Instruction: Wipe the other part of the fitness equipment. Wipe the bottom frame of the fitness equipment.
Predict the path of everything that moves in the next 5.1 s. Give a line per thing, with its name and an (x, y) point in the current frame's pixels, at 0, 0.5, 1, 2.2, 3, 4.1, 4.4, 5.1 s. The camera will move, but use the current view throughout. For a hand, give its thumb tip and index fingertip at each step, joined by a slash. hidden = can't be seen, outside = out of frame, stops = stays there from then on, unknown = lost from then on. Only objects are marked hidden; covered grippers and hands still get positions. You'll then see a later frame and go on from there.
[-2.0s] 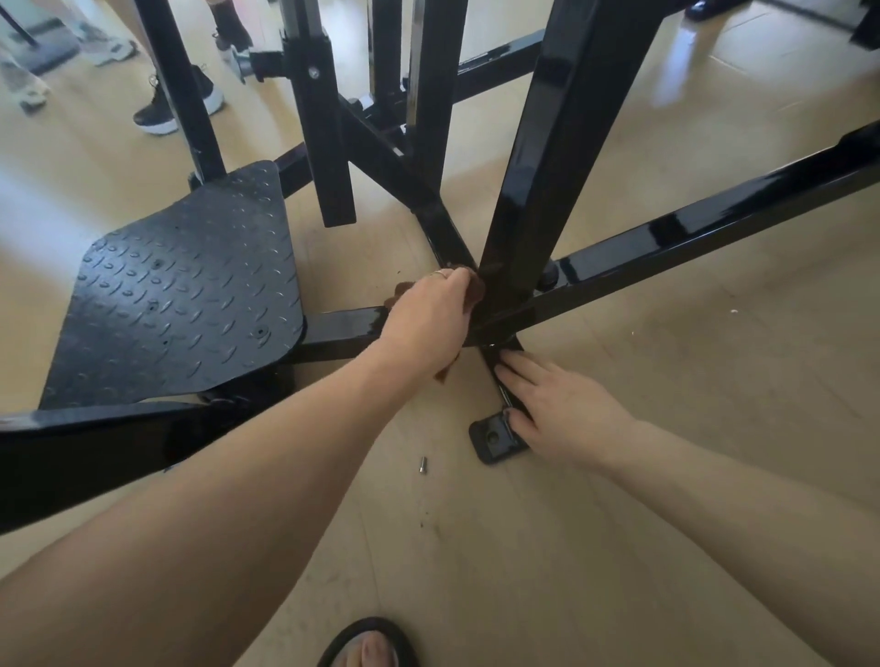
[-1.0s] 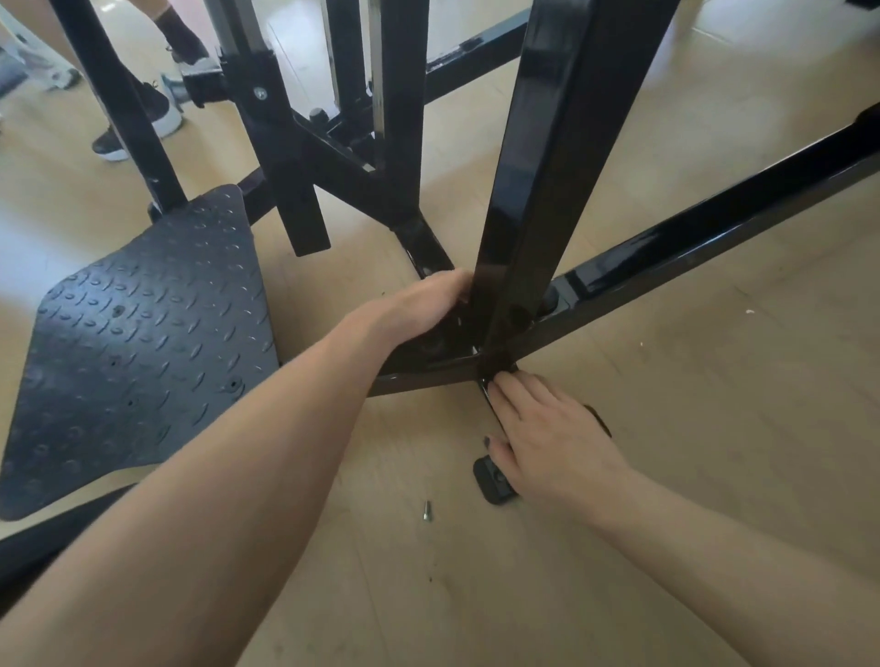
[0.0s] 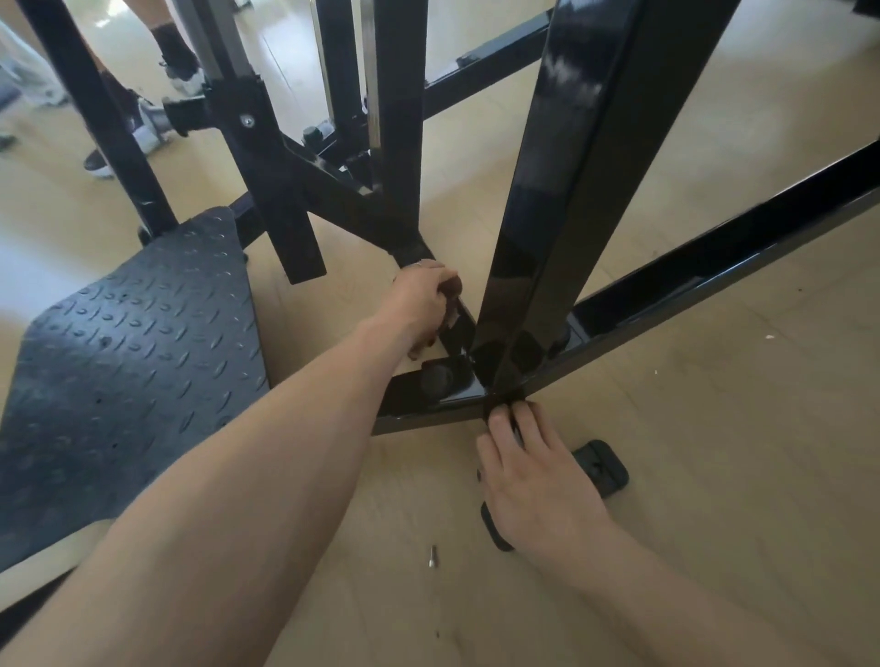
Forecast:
brown cleaning cloth: (448, 305) (465, 331) (420, 346) hidden hidden hidden hidden hidden
left hand: (437, 295)/(454, 277) (449, 335)/(477, 322) (472, 413)/(506, 388) unknown
right hand: (501, 480)/(510, 450) (494, 470)/(495, 421) (591, 514)/(556, 470) unknown

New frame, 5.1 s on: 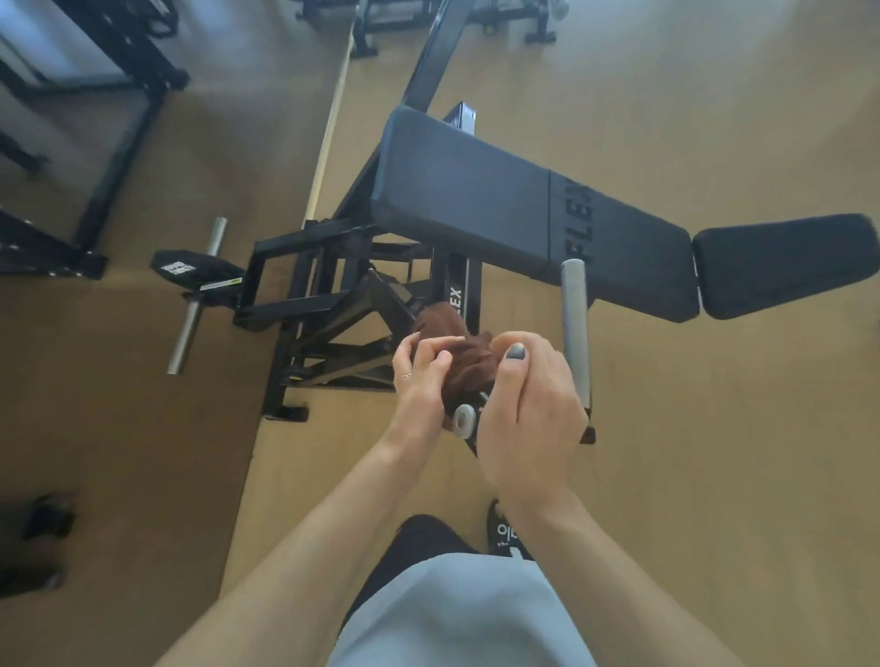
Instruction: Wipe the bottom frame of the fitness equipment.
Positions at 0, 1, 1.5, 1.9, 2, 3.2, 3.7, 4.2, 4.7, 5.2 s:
brown cleaning cloth: (458, 351) (462, 330) (466, 331) (455, 325) (457, 330) (391, 274) (378, 260) (392, 269) (388, 278) (366, 299)
left hand: (440, 348)/(459, 338) (459, 341)/(439, 323) (473, 352)/(448, 335) (451, 334)/(434, 320) (463, 349)/(442, 334) (393, 279)/(391, 262) (376, 255)/(371, 249) (389, 265)/(395, 263) (377, 258)/(384, 261) (347, 284)/(353, 293)
right hand: (530, 346)/(494, 351) (502, 349)/(483, 366) (502, 350)/(482, 367) (493, 349)/(474, 363) (483, 358)/(477, 355) (408, 342)/(408, 293) (412, 332)/(417, 292) (405, 340)/(416, 290) (408, 342)/(416, 290) (351, 303)/(370, 253)

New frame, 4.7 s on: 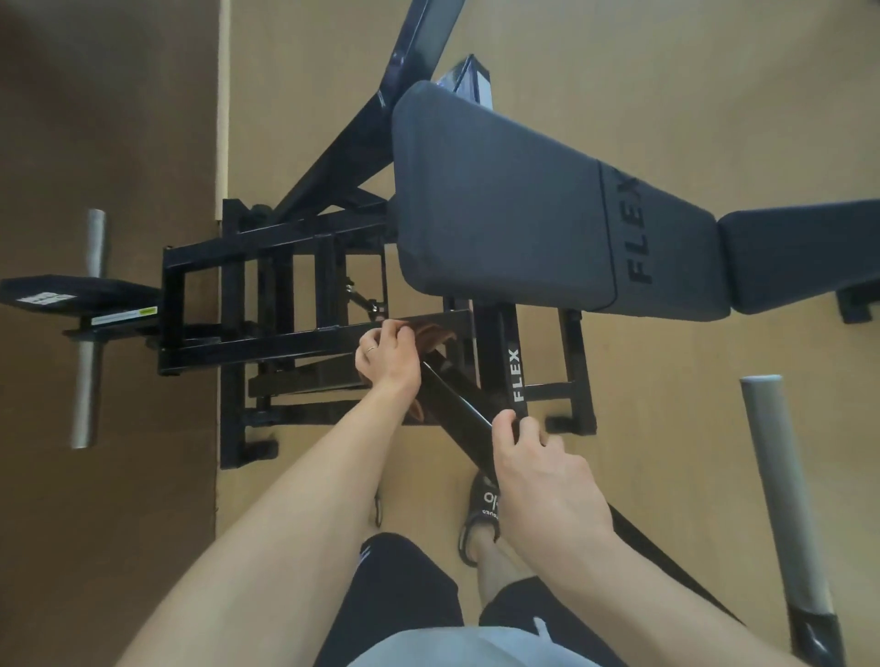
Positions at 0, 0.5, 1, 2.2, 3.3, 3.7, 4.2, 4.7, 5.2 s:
brown cleaning cloth: (424, 349) (374, 355) (342, 356) (283, 377) (267, 387) (275, 384) (271, 384) (269, 384) (268, 393)
left hand: (407, 326)/(411, 322) (345, 340)/(349, 344) (316, 349)/(323, 349) (265, 375)/(270, 361) (251, 377)/(251, 367) (260, 372)/(258, 362) (258, 375)/(256, 364) (258, 379)/(257, 370) (249, 381)/(243, 369)
right hand: (510, 487)/(506, 404) (402, 423)/(416, 342) (361, 399)/(353, 342) (306, 389)/(300, 361) (294, 391)/(300, 367) stops

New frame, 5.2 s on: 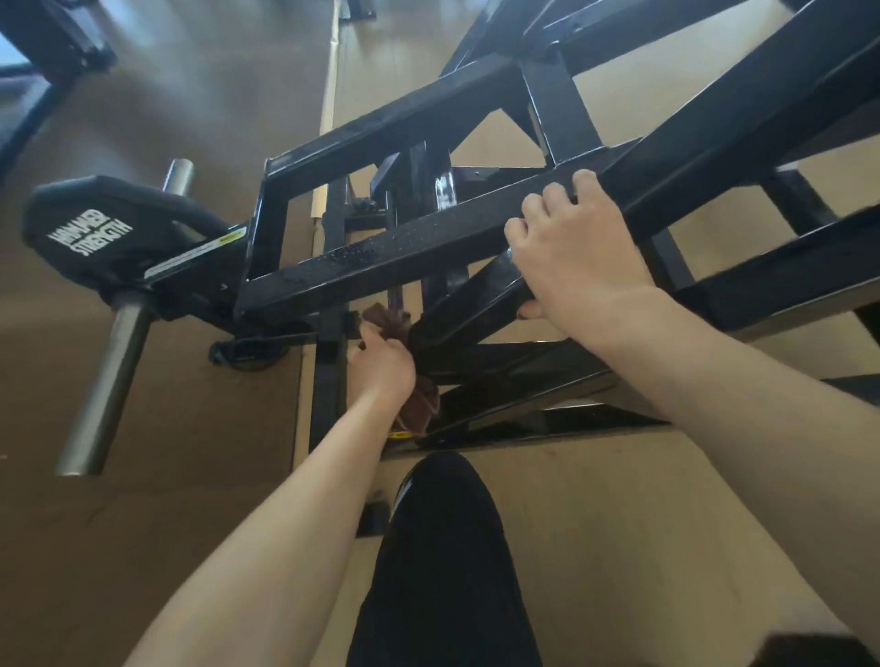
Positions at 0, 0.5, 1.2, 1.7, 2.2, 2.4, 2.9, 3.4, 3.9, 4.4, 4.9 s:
brown cleaning cloth: (410, 371) (476, 346) (545, 354) (484, 380) (473, 396) (521, 393) (441, 409) (391, 451) (399, 451) (351, 434) (396, 456)
left hand: (383, 340)/(368, 327) (493, 363)/(481, 354) (541, 355)/(530, 345) (475, 386)/(462, 375) (462, 399)/(454, 392) (517, 390)/(513, 383) (425, 414)/(420, 386) (368, 424)/(365, 412) (383, 426)/(377, 411) (337, 447)/(329, 418) (366, 428)/(369, 415)
right hand: (511, 295)/(527, 221) (511, 297)/(507, 240) (672, 286)/(696, 301) (664, 282)/(686, 295) (666, 285)/(689, 301) (629, 302)/(655, 308) (522, 360)/(542, 356) (522, 358)/(548, 360) (525, 354)/(561, 367) (530, 349)/(568, 369) (525, 356)/(555, 363)

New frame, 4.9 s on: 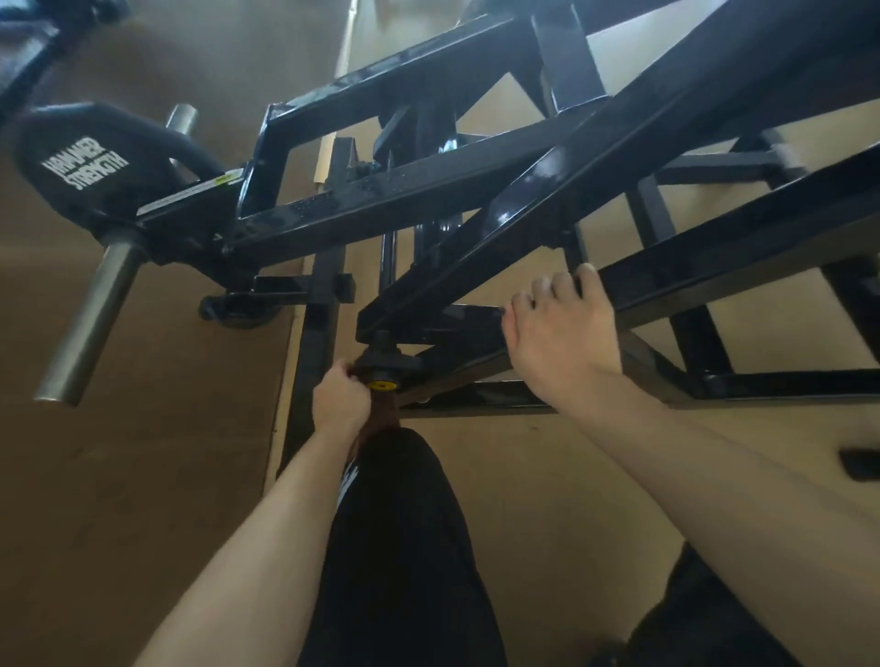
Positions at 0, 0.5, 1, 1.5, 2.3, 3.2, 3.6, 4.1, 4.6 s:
brown cleaning cloth: (378, 410) (493, 300) (725, 228) outside outside outside outside outside outside
left hand: (350, 379)/(354, 368) (481, 306)/(488, 288) (712, 211)/(707, 195) outside outside outside outside outside outside
right hand: (512, 303)/(542, 318) (622, 264)/(637, 253) outside outside outside outside outside outside outside

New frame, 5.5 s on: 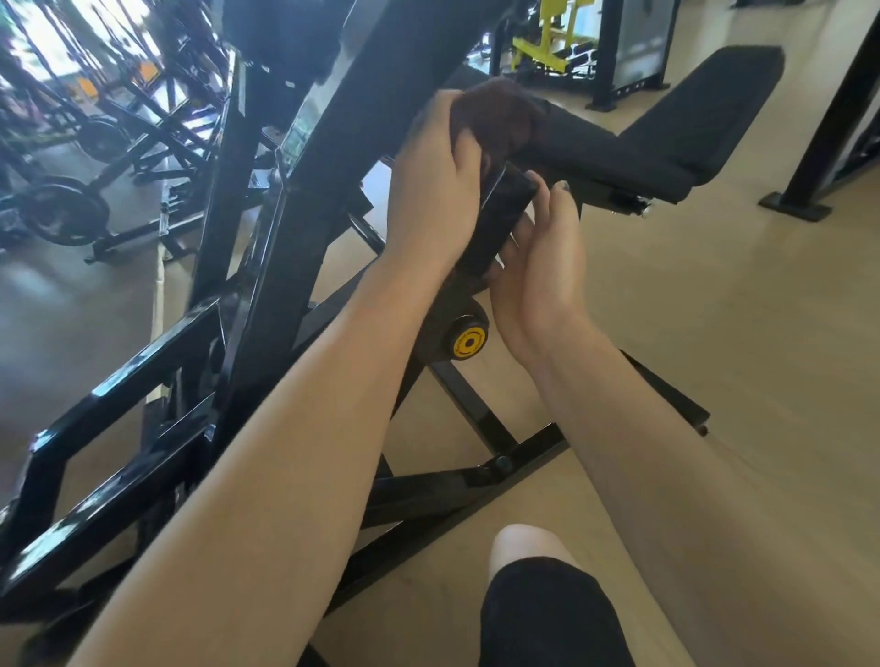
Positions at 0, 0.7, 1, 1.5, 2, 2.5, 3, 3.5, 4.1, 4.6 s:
brown cleaning cloth: (492, 127) (488, 202) (439, 255) (453, 220) (459, 217) (449, 242) (421, 285) (426, 289) (408, 318) (330, 457)
left hand: (459, 133)/(462, 110) (509, 218)/(488, 163) (450, 331)/(378, 249) (394, 304)/(404, 301) (394, 303)/(407, 299) (381, 305)/(401, 298) (374, 314)/(400, 320) (381, 315)/(406, 327) (398, 333)/(403, 326) (289, 479)/(306, 496)
right hand: (552, 190)/(507, 176) (503, 222)/(526, 168) (474, 191)/(527, 153) (481, 192)/(510, 162) (450, 122)/(458, 145) (457, 251)/(516, 225) (428, 301)/(483, 265) (444, 304)/(492, 267) (418, 349)/(457, 308) (341, 464)/(378, 423)

